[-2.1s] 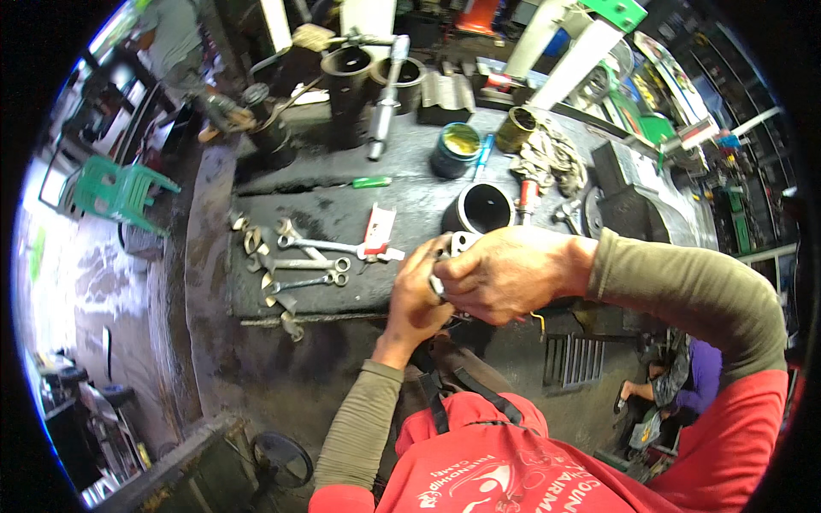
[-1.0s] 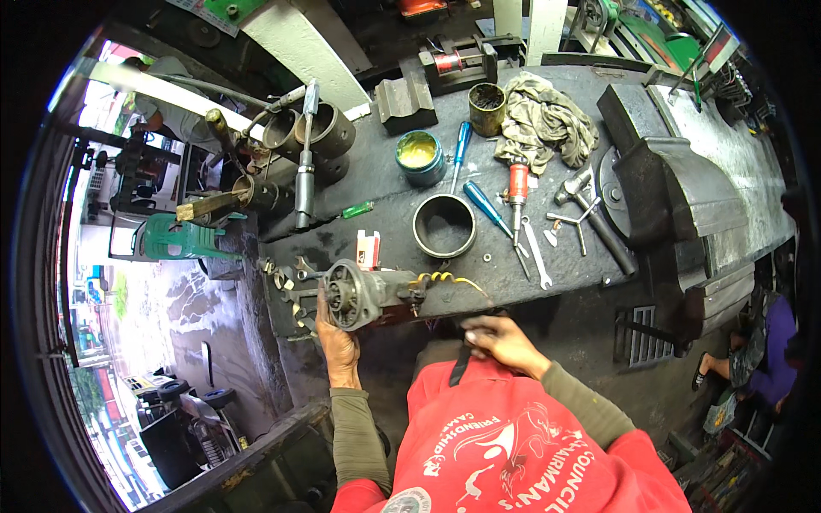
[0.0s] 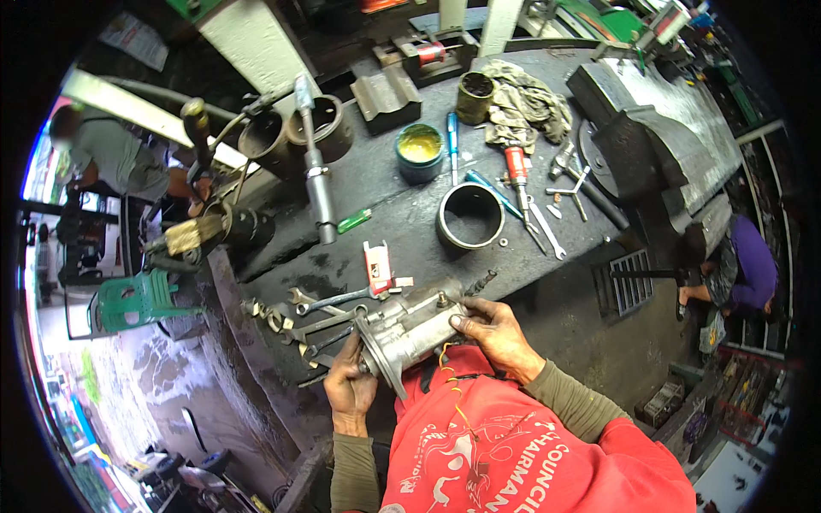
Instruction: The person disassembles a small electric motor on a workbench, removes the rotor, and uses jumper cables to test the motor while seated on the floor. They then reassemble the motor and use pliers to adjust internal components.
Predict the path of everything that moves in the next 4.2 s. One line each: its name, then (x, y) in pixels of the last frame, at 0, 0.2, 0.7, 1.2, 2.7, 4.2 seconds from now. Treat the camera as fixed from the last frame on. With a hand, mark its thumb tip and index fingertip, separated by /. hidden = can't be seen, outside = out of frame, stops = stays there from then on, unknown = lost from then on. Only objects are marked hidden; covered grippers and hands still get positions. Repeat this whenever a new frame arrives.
silver starter motor with yellow wire: (410, 332) (428, 306) (433, 296) (432, 280) stops
left hand: (352, 364)/(363, 325) (368, 316)/(384, 299) (392, 319)/(381, 298) (422, 318)/(408, 309) (443, 304)/(442, 294) (451, 300)/(451, 290)
right hand: (452, 321)/(453, 302) (460, 320)/(466, 291) (459, 325)/(464, 294) (495, 336)/(492, 319) (476, 299)/(471, 283) (474, 295)/(469, 287)

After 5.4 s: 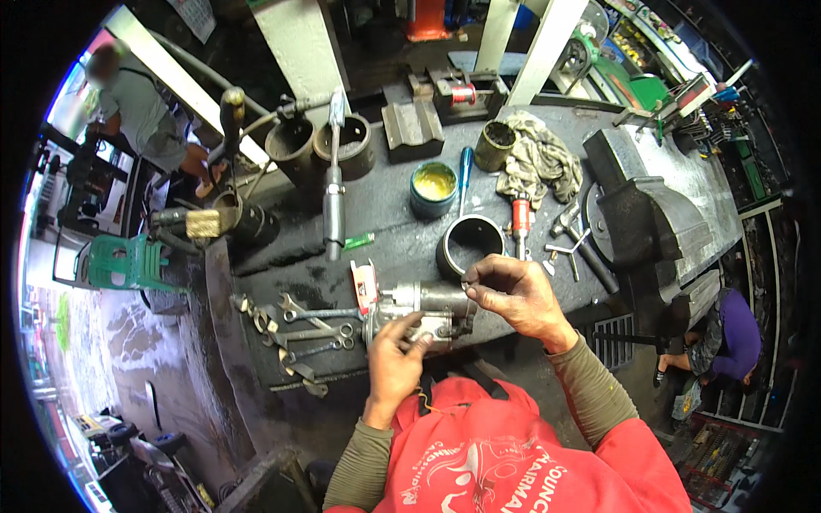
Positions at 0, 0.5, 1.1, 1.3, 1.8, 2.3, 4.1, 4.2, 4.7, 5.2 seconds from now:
small metal nut: (464, 285) (430, 323) (401, 337) (405, 334) (433, 306) (445, 320) hidden hidden hidden hidden
left hand: (429, 335)/(423, 316) (420, 326)/(431, 318) (397, 339)/(407, 334) (401, 335)/(410, 328) (422, 312)/(436, 298) (429, 322)/(447, 313) (443, 341)/(435, 331) (441, 337)/(436, 327) (436, 340)/(442, 327) (437, 339)/(436, 304)
right hand: (471, 298)/(468, 289) (452, 319)/(438, 297) (455, 188)/(448, 184) (460, 190)/(438, 182) (480, 338)/(455, 299) (492, 357)/(471, 330) (520, 187)/(524, 175) (524, 187)/(529, 177) (525, 289)/(526, 273) (494, 337)/(492, 318)

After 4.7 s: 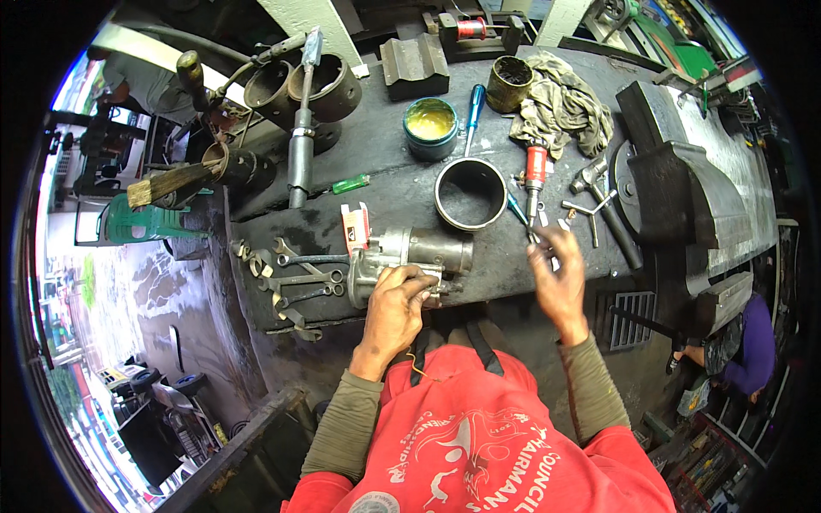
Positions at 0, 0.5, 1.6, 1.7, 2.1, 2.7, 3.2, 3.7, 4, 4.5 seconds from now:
left hand: (426, 295)/(433, 281) (427, 294)/(427, 256) (435, 293)/(430, 259) (436, 296)/(433, 258) (434, 294)/(434, 261) (436, 295)/(428, 254) (419, 296)/(410, 242) (427, 291)/(428, 258) stops
right hand: (531, 249)/(534, 231) (488, 299)/(488, 277) (493, 302)/(493, 278) (493, 302)/(493, 278) (494, 301)/(493, 279) (484, 304)/(479, 279) (455, 316)/(437, 283) (482, 303)/(473, 264) (512, 208)/(513, 170) (445, 168)/(450, 135)

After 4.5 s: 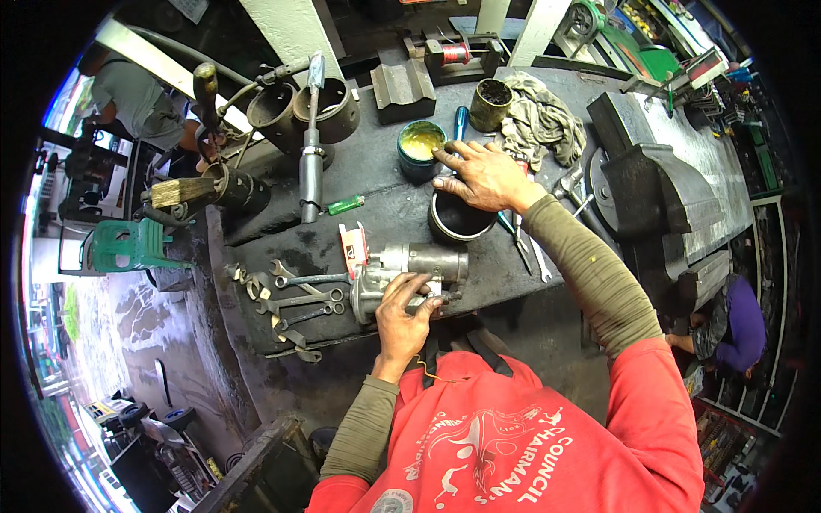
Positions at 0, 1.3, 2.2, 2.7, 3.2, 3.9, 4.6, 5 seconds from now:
silver combination wrench: (540, 260) (535, 247) (495, 299) (454, 282) (458, 294) (454, 287) (456, 303) (459, 298)
left hand: (436, 302)/(424, 276) (433, 315)/(416, 266) (445, 303)/(419, 243) (449, 301)/(426, 241) stops
right hand: (437, 185)/(440, 155) (536, 275)/(543, 250) (506, 301)/(505, 297) (459, 274)/(473, 266) (470, 291)/(479, 285) (465, 294)/(480, 284) (466, 312)/(477, 314) (469, 300)/(482, 300)

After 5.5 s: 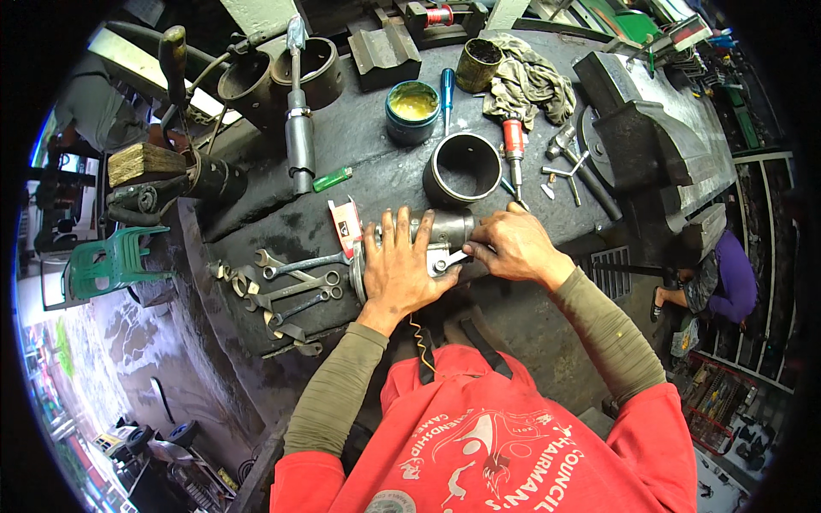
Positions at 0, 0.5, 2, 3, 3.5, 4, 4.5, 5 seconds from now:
silver starter motor with yellow wire: (413, 253) (416, 251) (415, 248) (415, 250) (416, 248) (422, 247) (456, 240) (456, 240)
silver combination wrench: (464, 254) (466, 261) (473, 265) (466, 253) (465, 254) (485, 224) (556, 196) (556, 196)
dirty beige rag: (529, 80) (529, 80) (529, 80) (529, 80) (529, 80) (529, 80) (529, 80) (518, 99)
left hand: (453, 268)/(427, 213) (450, 270)/(426, 213) (451, 272)/(424, 212) (451, 267)/(423, 214) (452, 267)/(424, 215) (446, 268)/(417, 214) (400, 206)/(405, 176) (511, 66)/(524, 74)
right hand: (467, 251)/(478, 244) (473, 263)/(488, 260) (474, 272)/(492, 270) (473, 255)/(488, 246) (472, 259)/(488, 247) (491, 231)/(504, 221) (548, 132)/(559, 120) (571, 72)/(558, 73)

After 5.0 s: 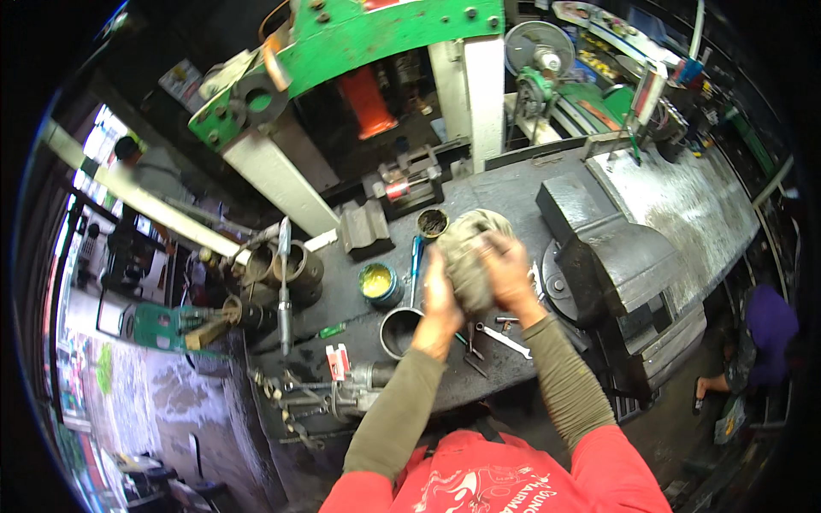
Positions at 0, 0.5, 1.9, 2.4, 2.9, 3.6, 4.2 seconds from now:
silver starter motor with yellow wire: (362, 387) (362, 387) (383, 393) (379, 381) (385, 382) (385, 356) hidden
dirty beige rag: (471, 256) (496, 254) (494, 244) (494, 244) (494, 244) (494, 244) hidden
left hand: (433, 245)/(462, 239) (484, 213)/(477, 210) (366, 397)/(380, 367) (347, 377)/(381, 342) (346, 370)/(377, 343) (363, 339)/(387, 318) (398, 446)/(420, 432)
right hand: (496, 229)/(490, 230) (507, 262)/(486, 244) outside outside outside outside outside

